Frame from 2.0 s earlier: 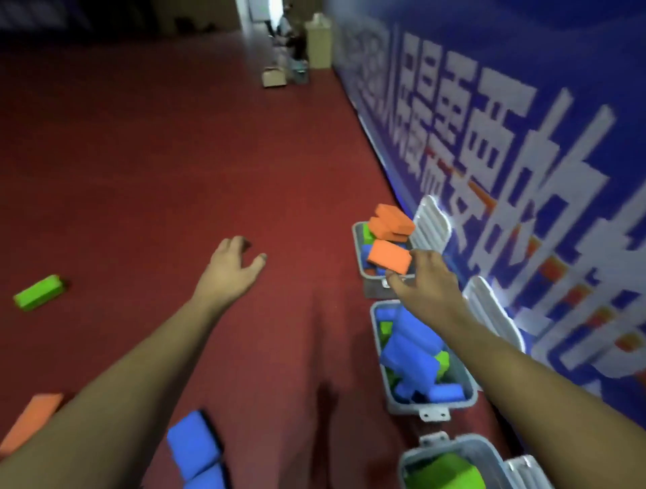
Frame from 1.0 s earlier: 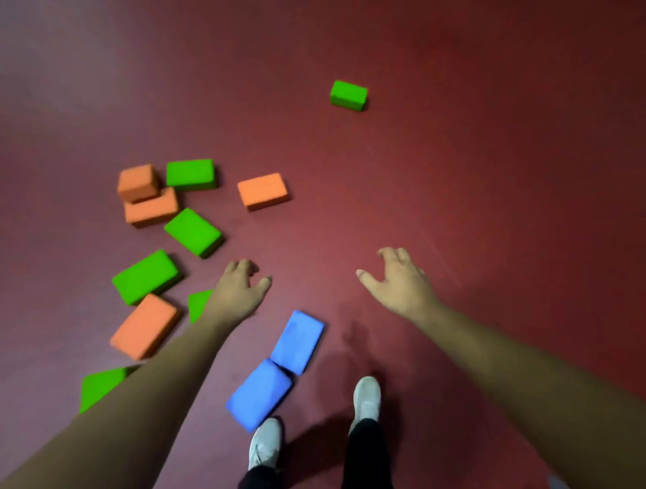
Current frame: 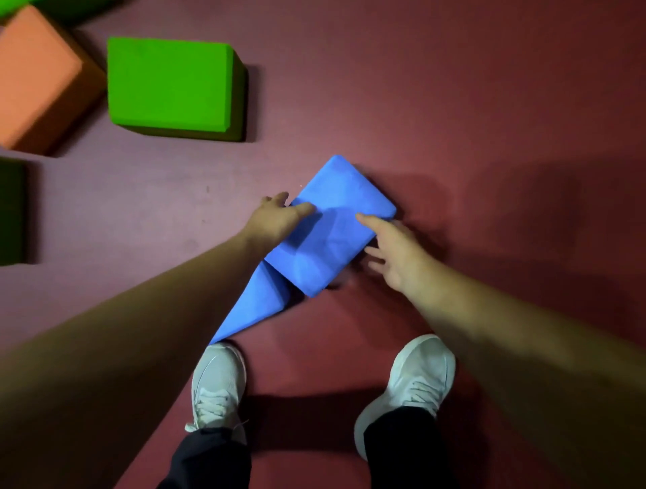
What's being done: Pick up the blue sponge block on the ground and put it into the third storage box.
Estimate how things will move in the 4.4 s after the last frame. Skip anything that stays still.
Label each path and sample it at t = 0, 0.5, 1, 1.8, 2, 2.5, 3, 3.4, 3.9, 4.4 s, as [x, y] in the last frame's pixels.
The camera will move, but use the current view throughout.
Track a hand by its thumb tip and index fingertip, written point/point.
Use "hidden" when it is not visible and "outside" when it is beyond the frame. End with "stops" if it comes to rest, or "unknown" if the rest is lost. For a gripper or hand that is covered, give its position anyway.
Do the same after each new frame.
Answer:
blue sponge block: [330, 224] [145, 171] [62, 206] hidden hidden hidden hidden hidden hidden hidden
blue sponge block: [254, 302] [254, 302] [207, 306] hidden hidden hidden hidden hidden hidden hidden
left hand: [314, 204]/[288, 194] [114, 178]/[99, 167] [51, 226]/[4, 210] unknown
right hand: [353, 213]/[366, 214] [230, 190]/[248, 192] [225, 289]/[261, 259] unknown

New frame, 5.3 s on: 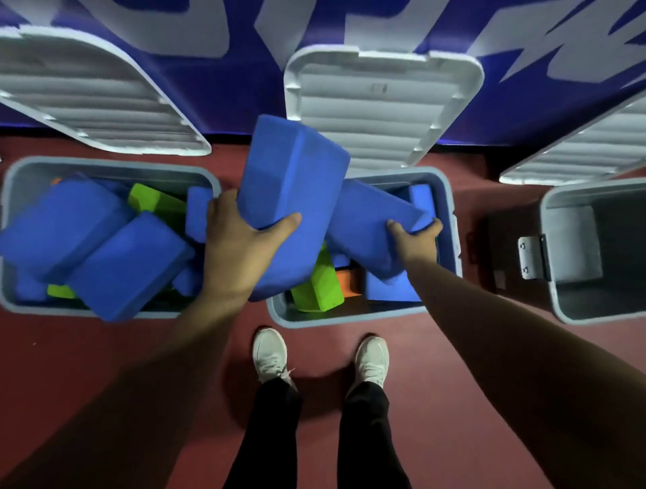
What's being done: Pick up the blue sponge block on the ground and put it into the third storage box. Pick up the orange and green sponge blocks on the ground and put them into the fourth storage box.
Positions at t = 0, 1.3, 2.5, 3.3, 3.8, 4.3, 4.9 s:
blue sponge block: [291, 202] [391, 227] stops
left hand: [298, 213]/[255, 202] outside unknown
right hand: [391, 223]/[429, 220] outside unknown

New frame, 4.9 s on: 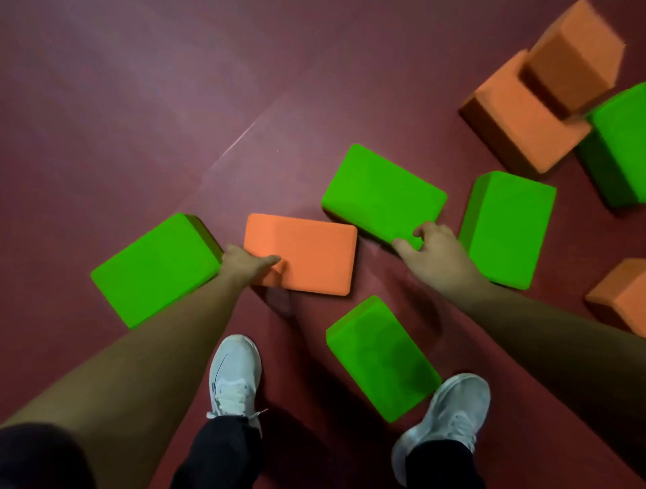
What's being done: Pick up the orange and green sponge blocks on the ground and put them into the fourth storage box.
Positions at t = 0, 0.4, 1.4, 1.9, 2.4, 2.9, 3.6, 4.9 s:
right hand: [393, 240]/[414, 238] [404, 229]/[437, 233] unknown

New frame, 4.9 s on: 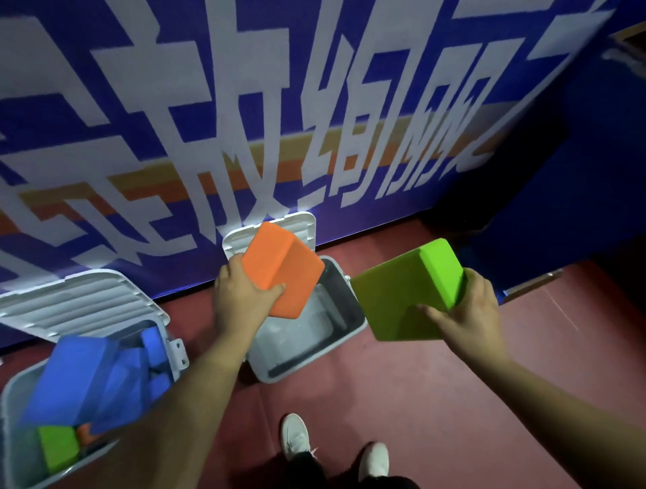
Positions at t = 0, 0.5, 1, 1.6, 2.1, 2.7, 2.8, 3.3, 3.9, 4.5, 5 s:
orange sponge block: [283, 269] [249, 283] [262, 302] [267, 309] [262, 308] [262, 308] [262, 308] [262, 308] hidden hidden hidden
green sponge block: [408, 292] [309, 268] [296, 288] [288, 299] [279, 289] [279, 289] hidden hidden hidden hidden hidden
left hand: [284, 285]/[245, 257] [252, 304]/[221, 297] [272, 306]/[251, 319] [270, 313]/[251, 310] [184, 220]/[168, 221] outside outside unknown
right hand: [420, 305]/[458, 270] [320, 277]/[334, 252] [302, 293]/[311, 279] [288, 298]/[300, 291] [260, 198]/[274, 189] [165, 23]/outside [146, 20]/[169, 2] [19, 235]/[16, 203] unknown

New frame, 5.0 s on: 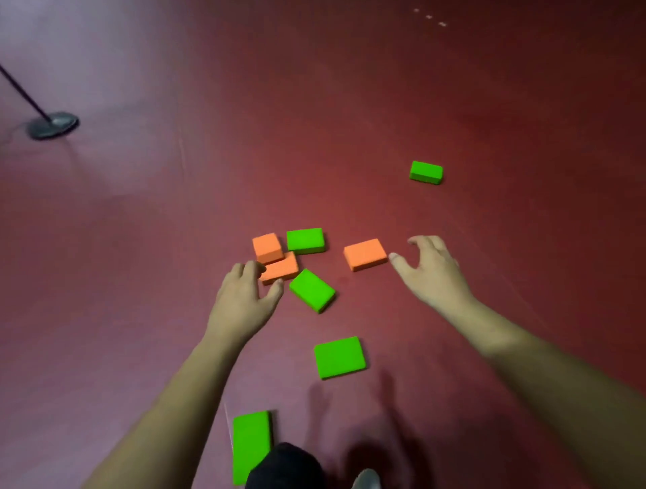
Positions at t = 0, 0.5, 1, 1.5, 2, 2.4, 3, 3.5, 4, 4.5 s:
orange sponge block: [365, 254] [365, 254] [365, 254] [365, 254] [364, 253] [350, 245] [302, 241] [292, 234] [269, 139] [253, 63]
green sponge block: [306, 240] [306, 240] [306, 240] [306, 240] [306, 240] [306, 240] [307, 238] [305, 223] [303, 125] [299, 55]
left hand: [279, 283]/[264, 275] [318, 154]/[308, 161] [345, 143]/[336, 150] [359, 198]/[353, 201] [355, 251]/[347, 257] [341, 238]/[333, 244] [303, 237]/[290, 232] [294, 229]/[278, 226] [268, 134]/[252, 129] [255, 57]/[230, 45]
right hand: [392, 255]/[409, 242] [369, 168]/[382, 165] [383, 153]/[391, 152] [380, 194]/[386, 193] [375, 245]/[384, 249] [361, 238]/[365, 241] [315, 238]/[320, 243] [306, 222]/[314, 226] [308, 130]/[318, 123] [304, 58]/[318, 50]

